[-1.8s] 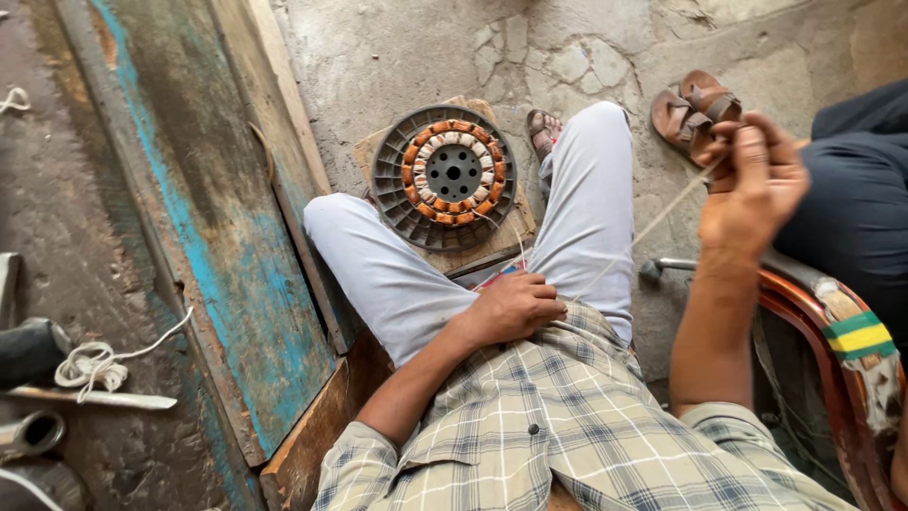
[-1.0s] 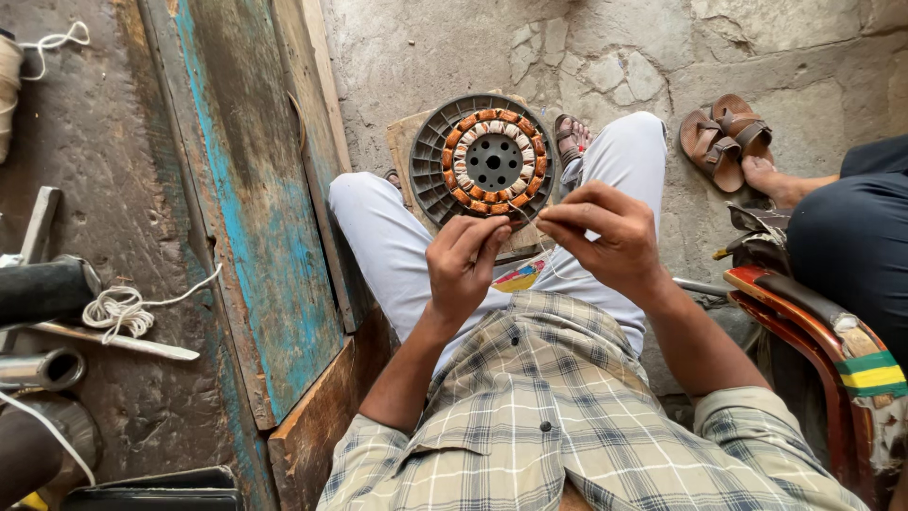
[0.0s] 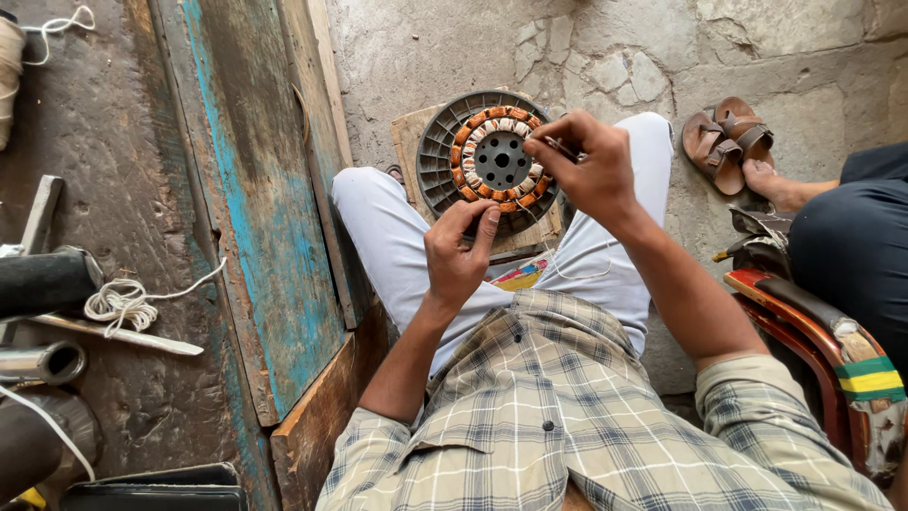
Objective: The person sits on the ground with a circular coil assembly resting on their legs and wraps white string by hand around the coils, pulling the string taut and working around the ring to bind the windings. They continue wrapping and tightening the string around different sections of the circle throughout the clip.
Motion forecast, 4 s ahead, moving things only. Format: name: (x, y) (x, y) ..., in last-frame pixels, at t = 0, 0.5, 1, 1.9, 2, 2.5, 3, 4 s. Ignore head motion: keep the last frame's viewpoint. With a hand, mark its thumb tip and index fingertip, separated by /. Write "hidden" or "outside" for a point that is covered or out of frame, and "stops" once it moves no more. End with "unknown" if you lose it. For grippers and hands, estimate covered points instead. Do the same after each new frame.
white binding string: (549, 255) (547, 258) (520, 218) (671, 203) (627, 217) (572, 216) (637, 208) (529, 216)
left hand: (496, 212)/(492, 205) (520, 210)/(515, 198) (520, 261)/(520, 249) (477, 171)/(481, 155) (491, 182)/(499, 159) (490, 173)/(500, 156) (517, 200)/(525, 177) (525, 220)/(513, 192)
right hand: (528, 147)/(540, 141) (510, 146)/(517, 136) (535, 265)/(521, 243) (862, 201)/(881, 193) (792, 182)/(814, 166) (655, 263)/(658, 239) (760, 222)/(807, 191) (588, 230)/(569, 264)

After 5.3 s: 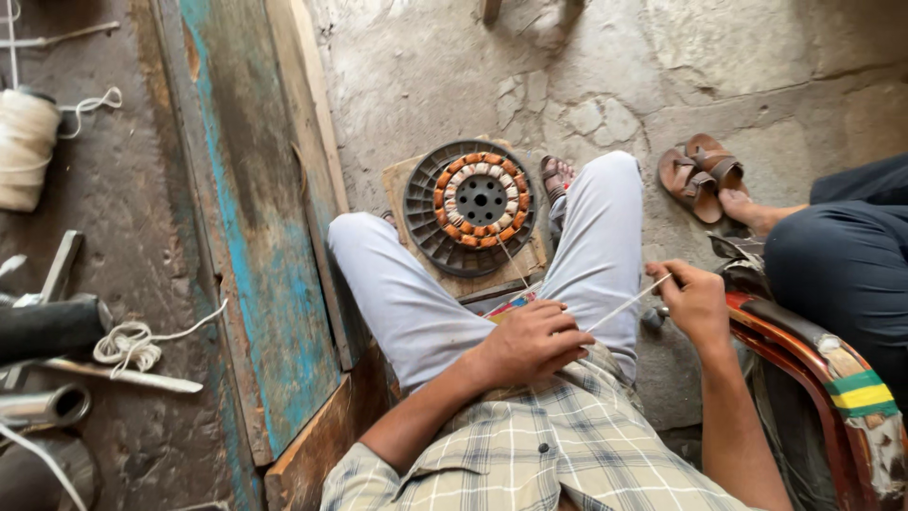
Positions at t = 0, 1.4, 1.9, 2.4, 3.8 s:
white binding string: (603, 321) (534, 238) (538, 235) (522, 240) (551, 262)
left hand: (578, 357)/(587, 338) (557, 295)/(555, 290) (538, 283)/(523, 261) (489, 257)/(488, 252) (477, 251)/(469, 242)
right hand: (649, 266)/(651, 263) (575, 241)/(559, 216) (565, 256)/(558, 246) (534, 252)/(534, 240) (504, 184)/(505, 175)

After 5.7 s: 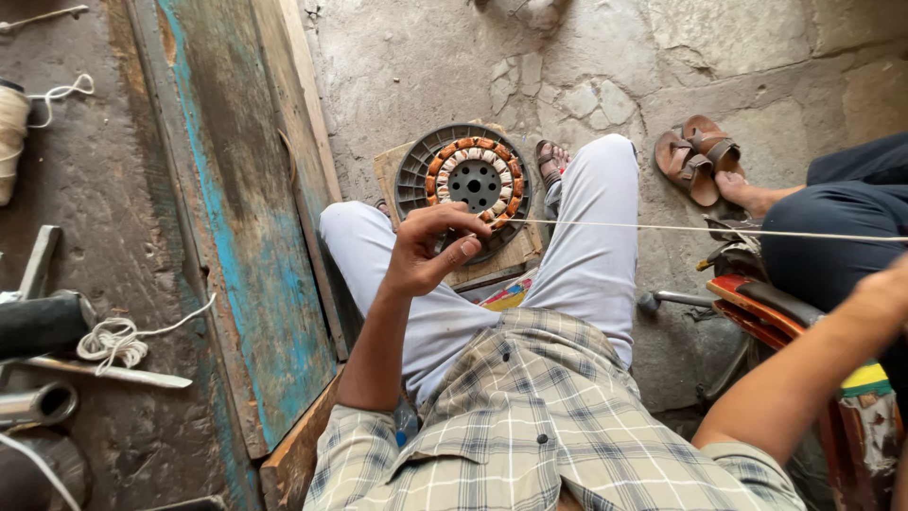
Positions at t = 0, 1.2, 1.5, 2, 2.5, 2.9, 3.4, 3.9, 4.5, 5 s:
white binding string: (667, 229) (506, 241) (505, 232) (516, 245) (501, 238) stops
left hand: (478, 245)/(482, 231) (483, 208)/(485, 198) (480, 208)/(480, 197) (482, 211)/(481, 198) (495, 240)/(490, 217) (494, 238)/(501, 218) (497, 233)/(496, 214) (499, 235)/(497, 212) (499, 236)/(486, 212) (499, 236)/(484, 210)
right hand: (881, 199)/(890, 188) (594, 333)/(588, 283) (507, 259)/(506, 247) (544, 293)/(524, 284) (548, 260)/(530, 282) (544, 255)/(532, 283) (542, 254)/(529, 280) (536, 255)/(526, 282) stops

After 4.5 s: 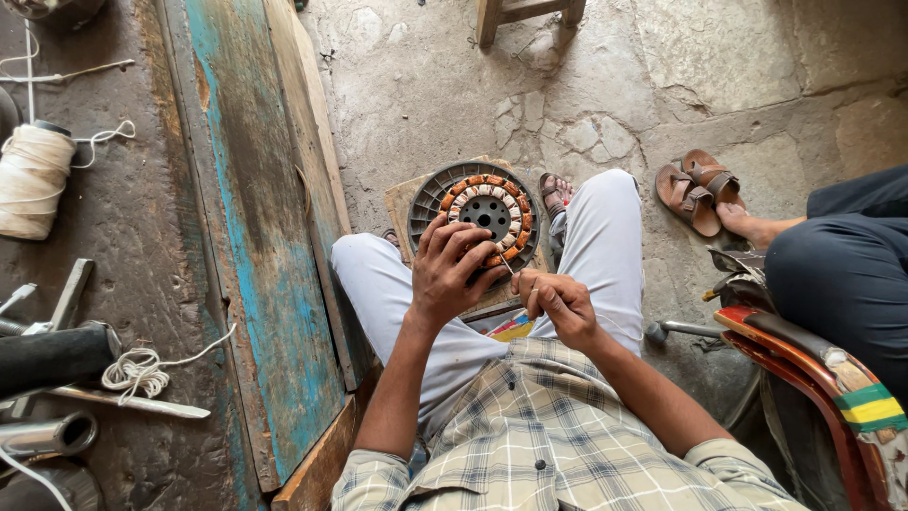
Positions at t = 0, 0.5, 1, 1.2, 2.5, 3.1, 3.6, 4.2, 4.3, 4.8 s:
white binding string: (508, 265) (506, 266) (507, 270) (506, 270) (629, 259) (561, 281) (577, 299) (588, 289) (537, 278) (515, 266)
left hand: (506, 269)/(493, 246) (505, 269)/(491, 244) (505, 271)/(490, 246) (504, 273)/(487, 249) (569, 313)/(564, 281) (568, 331)/(562, 329) (576, 350)/(563, 354) (556, 318)/(558, 296) (528, 306)/(524, 288) (492, 279)/(491, 267)
right hand: (545, 292)/(538, 316) (541, 292)/(535, 318) (536, 301)/(532, 325) (537, 300)/(535, 325) (573, 326)/(568, 273) (658, 236)/(642, 235) (643, 238)/(636, 231) (629, 233)/(612, 222) (577, 285)/(554, 279) (524, 255)/(530, 245)

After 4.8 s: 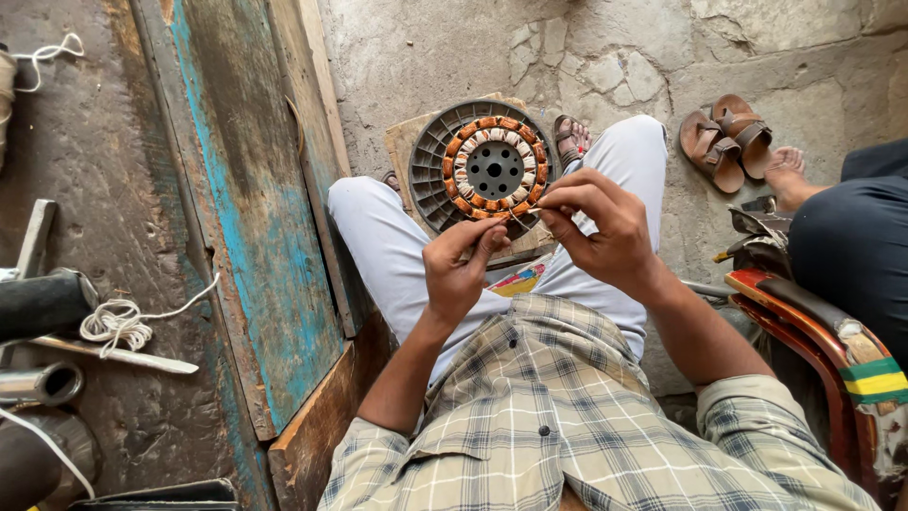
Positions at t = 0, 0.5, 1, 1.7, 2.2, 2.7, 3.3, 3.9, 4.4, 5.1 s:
white binding string: (528, 220) (538, 237) (546, 242) (521, 223) (508, 208) (543, 230) (674, 216) (528, 234) (515, 220) (529, 248)
left hand: (502, 233)/(501, 220) (507, 230)/(502, 222) (510, 229)/(505, 223) (511, 226)/(497, 206) (522, 257)/(518, 251) (529, 222)/(543, 210) (481, 178)/(489, 164) (485, 185)/(494, 172) (497, 184)/(501, 173) (490, 181)/(491, 167)
right hand: (540, 209)/(548, 198) (542, 167)/(551, 167) (530, 158)/(539, 151) (496, 151)/(499, 141) (518, 224)/(503, 197) (553, 260)/(547, 257) outside/(904, 199) (550, 263)/(542, 255) (570, 311)/(565, 282) (544, 302)/(539, 290)

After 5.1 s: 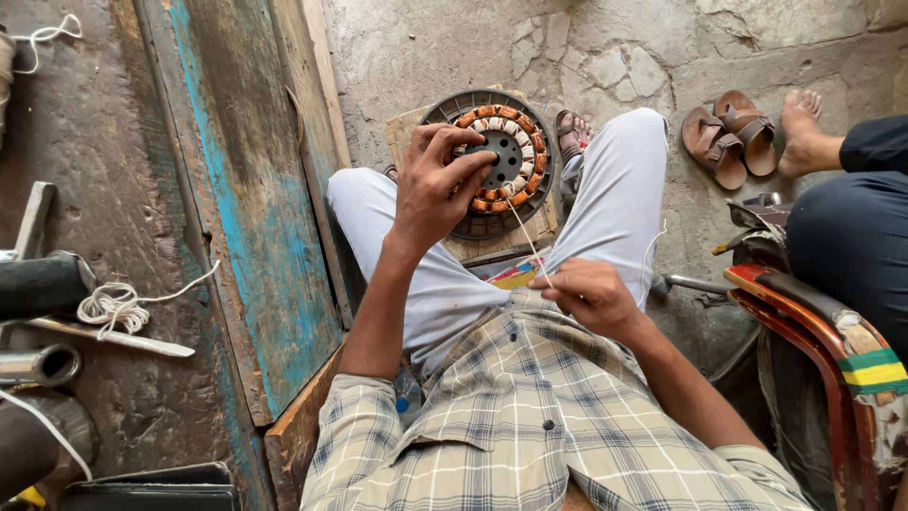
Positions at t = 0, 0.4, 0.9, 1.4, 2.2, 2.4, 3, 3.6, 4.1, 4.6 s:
left hand: (489, 171)/(491, 157) (501, 198)/(515, 179) (502, 191)/(501, 185) (499, 190)/(500, 181) (503, 218)/(498, 189) (509, 218)/(501, 192) (511, 216)/(498, 181) (510, 215)/(512, 192) stops
right hand: (543, 294)/(538, 282) (532, 314)/(526, 299) (528, 307)/(523, 293) (535, 327)/(525, 314) (558, 318)/(536, 321) (570, 297)/(553, 314) (555, 291)/(551, 305) (563, 296)/(556, 307) (561, 292)/(553, 303) (554, 302)/(554, 312)

